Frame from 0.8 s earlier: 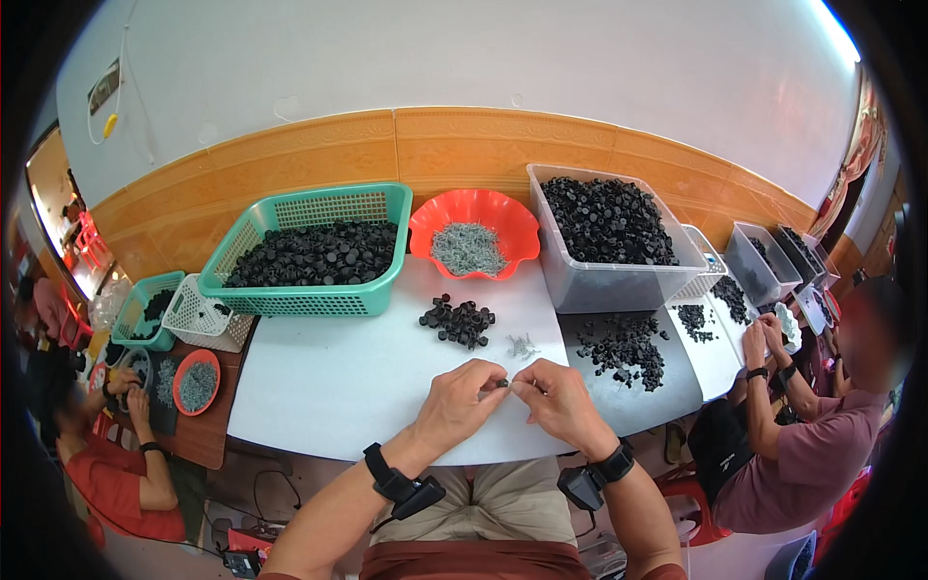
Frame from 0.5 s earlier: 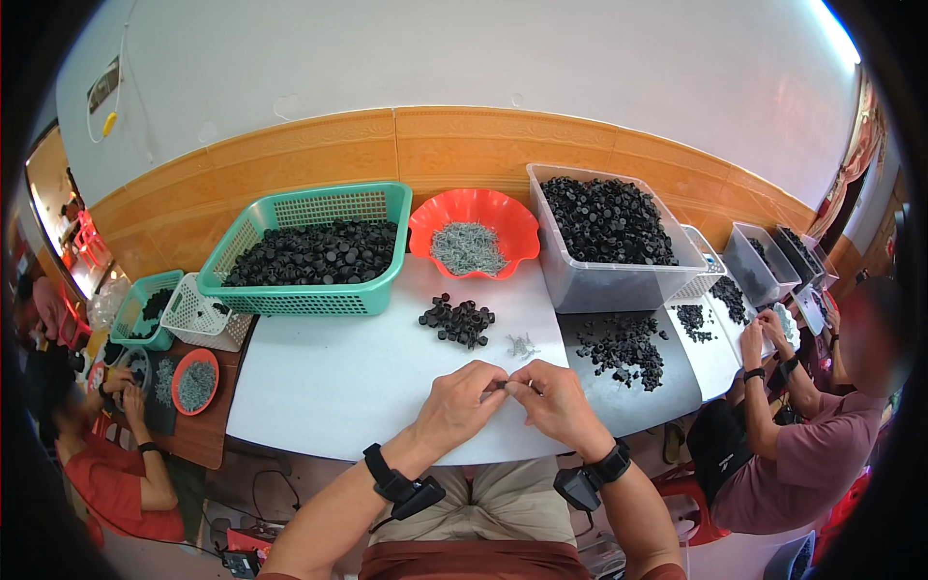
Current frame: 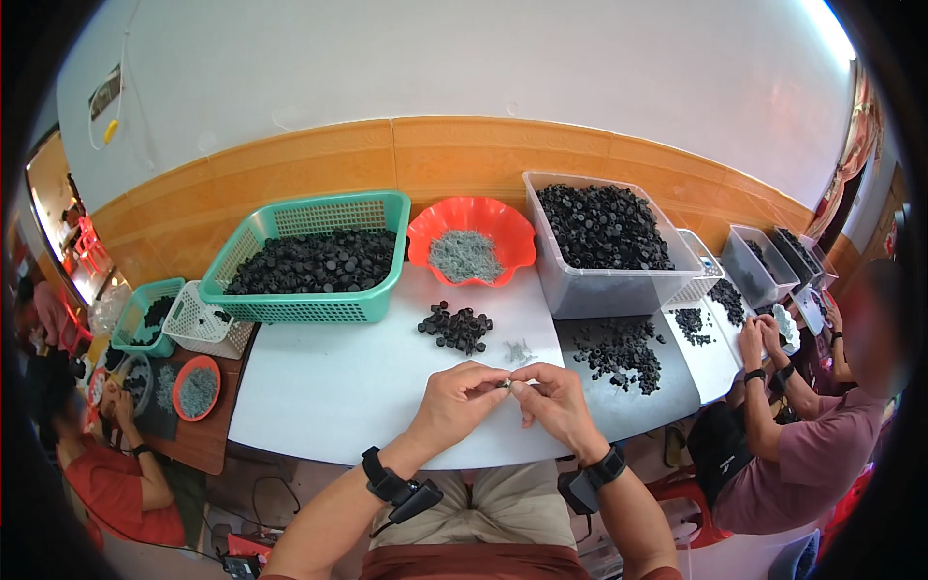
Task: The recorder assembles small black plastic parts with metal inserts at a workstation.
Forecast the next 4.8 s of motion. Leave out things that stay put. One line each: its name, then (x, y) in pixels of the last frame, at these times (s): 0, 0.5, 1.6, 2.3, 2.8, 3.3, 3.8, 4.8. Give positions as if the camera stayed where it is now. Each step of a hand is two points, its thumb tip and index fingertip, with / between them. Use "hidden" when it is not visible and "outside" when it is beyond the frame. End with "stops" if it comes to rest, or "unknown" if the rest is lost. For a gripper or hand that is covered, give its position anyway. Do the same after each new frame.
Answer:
left hand: (503, 393)/(507, 372) (497, 381)/(501, 370) (488, 377)/(496, 372) (453, 359)/(454, 340) (455, 359)/(457, 344) (454, 363)/(458, 346) (457, 370)/(458, 352) (444, 368)/(449, 352)

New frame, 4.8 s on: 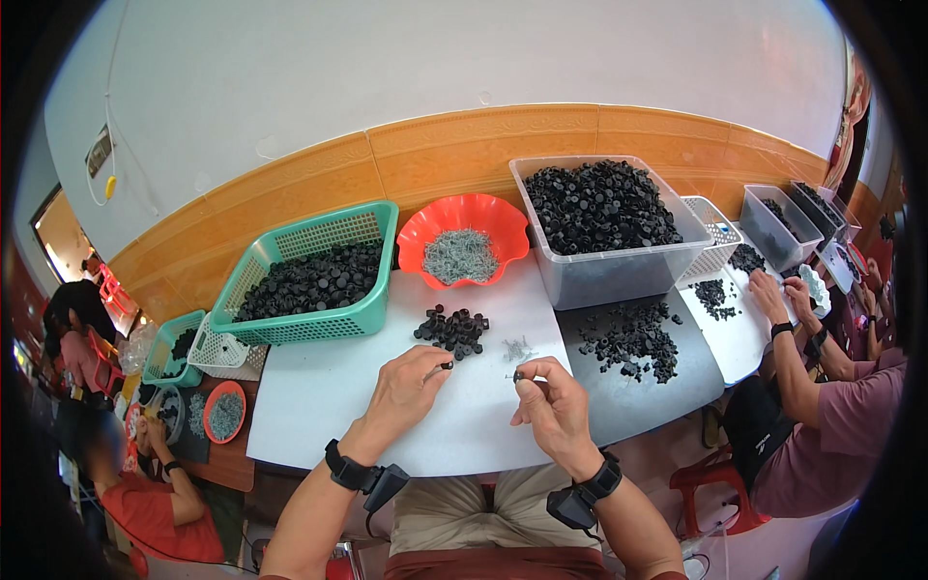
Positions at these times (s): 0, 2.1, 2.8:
small black plastic part with grey pin: (518, 376) (486, 391) (488, 393)
round black plastic cap: (447, 365) (477, 390) (481, 392)
left hand: (444, 373)/(448, 356) (464, 389)/(482, 376) (467, 393)/(483, 381)
right hand: (518, 384)/(515, 377) (484, 399)/(486, 387) (485, 403)/(485, 389)

